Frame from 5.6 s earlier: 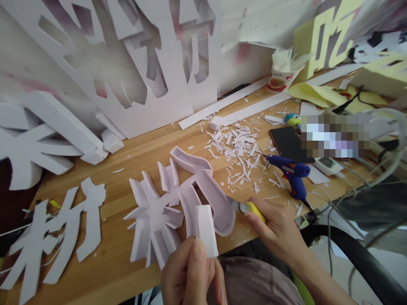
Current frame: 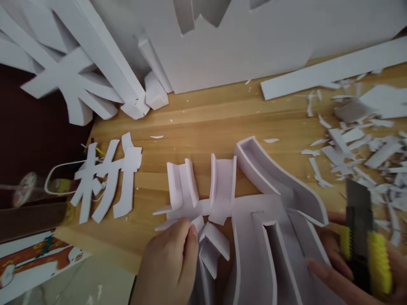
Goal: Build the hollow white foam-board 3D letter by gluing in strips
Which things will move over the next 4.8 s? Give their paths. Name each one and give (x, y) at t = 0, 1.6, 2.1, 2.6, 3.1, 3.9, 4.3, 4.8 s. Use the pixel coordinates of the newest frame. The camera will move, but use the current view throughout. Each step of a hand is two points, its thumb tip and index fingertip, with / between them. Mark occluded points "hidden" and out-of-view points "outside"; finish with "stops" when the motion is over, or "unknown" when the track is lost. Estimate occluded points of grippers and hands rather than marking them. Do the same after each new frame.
yellow utility knife: hidden (358, 259) outside outside outside (368, 287) (368, 281) (360, 274)
short white foam-board strip: (198, 225) (183, 237) (196, 248) (196, 248) (198, 235) stops
left hand: (190, 228)/(190, 252) (160, 269)/(172, 280) unknown

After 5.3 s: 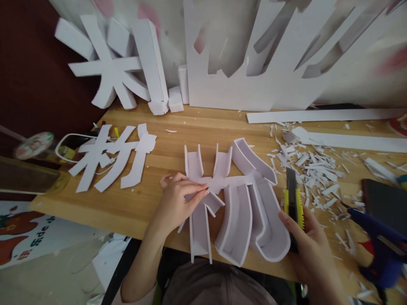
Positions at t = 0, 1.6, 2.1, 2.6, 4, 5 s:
yellow utility knife: (293, 208) hidden hidden (319, 217) (299, 218) (298, 218)

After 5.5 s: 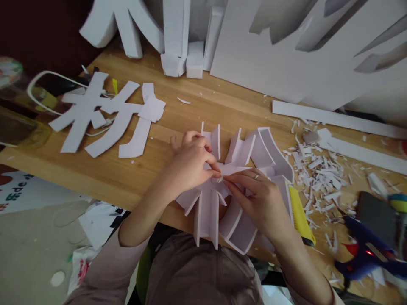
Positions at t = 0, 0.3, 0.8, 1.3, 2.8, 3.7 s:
short white foam-board strip: (217, 179) (220, 180) (224, 172) (225, 171) (219, 178) (219, 180)
left hand: (219, 175)/(216, 174) (217, 175)/(216, 176) (217, 169)/(215, 163) (216, 170)/(211, 167) (217, 172)/(219, 174) (222, 173)/(214, 170)
right hand: (226, 182)/(222, 180) (228, 180)/(222, 180) (240, 180)/(225, 182) (239, 177)/(223, 179) (233, 214)/(226, 196) (389, 273)/outside

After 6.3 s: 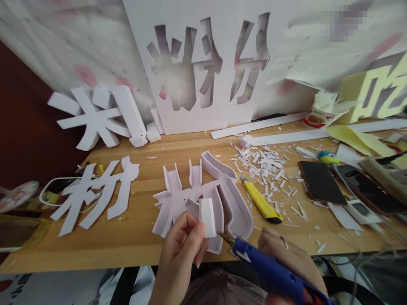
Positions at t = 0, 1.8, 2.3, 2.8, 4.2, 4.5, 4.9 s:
short white foam-board strip: (207, 218) hidden hidden (351, 258) (339, 231) (337, 234) (239, 223)
blue hot glue gun: hidden (306, 197) (306, 197) (306, 197) (309, 199) (312, 198) (326, 195)
translucent glue stick: hidden hidden (403, 64) outside outside outside outside

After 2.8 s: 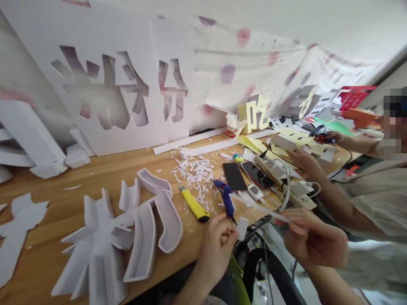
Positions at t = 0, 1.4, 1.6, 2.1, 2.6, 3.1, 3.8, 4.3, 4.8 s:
short white foam-board strip: (242, 228) (241, 210) (240, 213) (157, 233) (117, 241) (121, 235) (113, 242) (106, 250) (105, 254)
blue hot glue gun: (224, 191) (227, 192) (227, 191) (231, 186) (187, 247) (181, 242) (180, 234) (180, 227) (173, 228)
translucent glue stick: (268, 212) (258, 207) (262, 204) (272, 218) (211, 244) (202, 238) (203, 226) (200, 222) (188, 225)
left hand: (235, 232)/(236, 237) (237, 216)/(239, 217) (236, 217)/(239, 219) (152, 241)/(160, 263) (103, 244)/(107, 276) (108, 238)/(111, 266) (101, 243)/(102, 277) (89, 248)/(99, 283) (84, 256)/(97, 287)
right hand: (287, 223)/(285, 222) (248, 204)/(252, 204) (232, 194)/(231, 187) (218, 192)/(226, 197) (159, 276)/(172, 265) (153, 266)/(169, 255) (150, 254)/(171, 248) (150, 242)/(165, 242) (141, 251)/(161, 246)

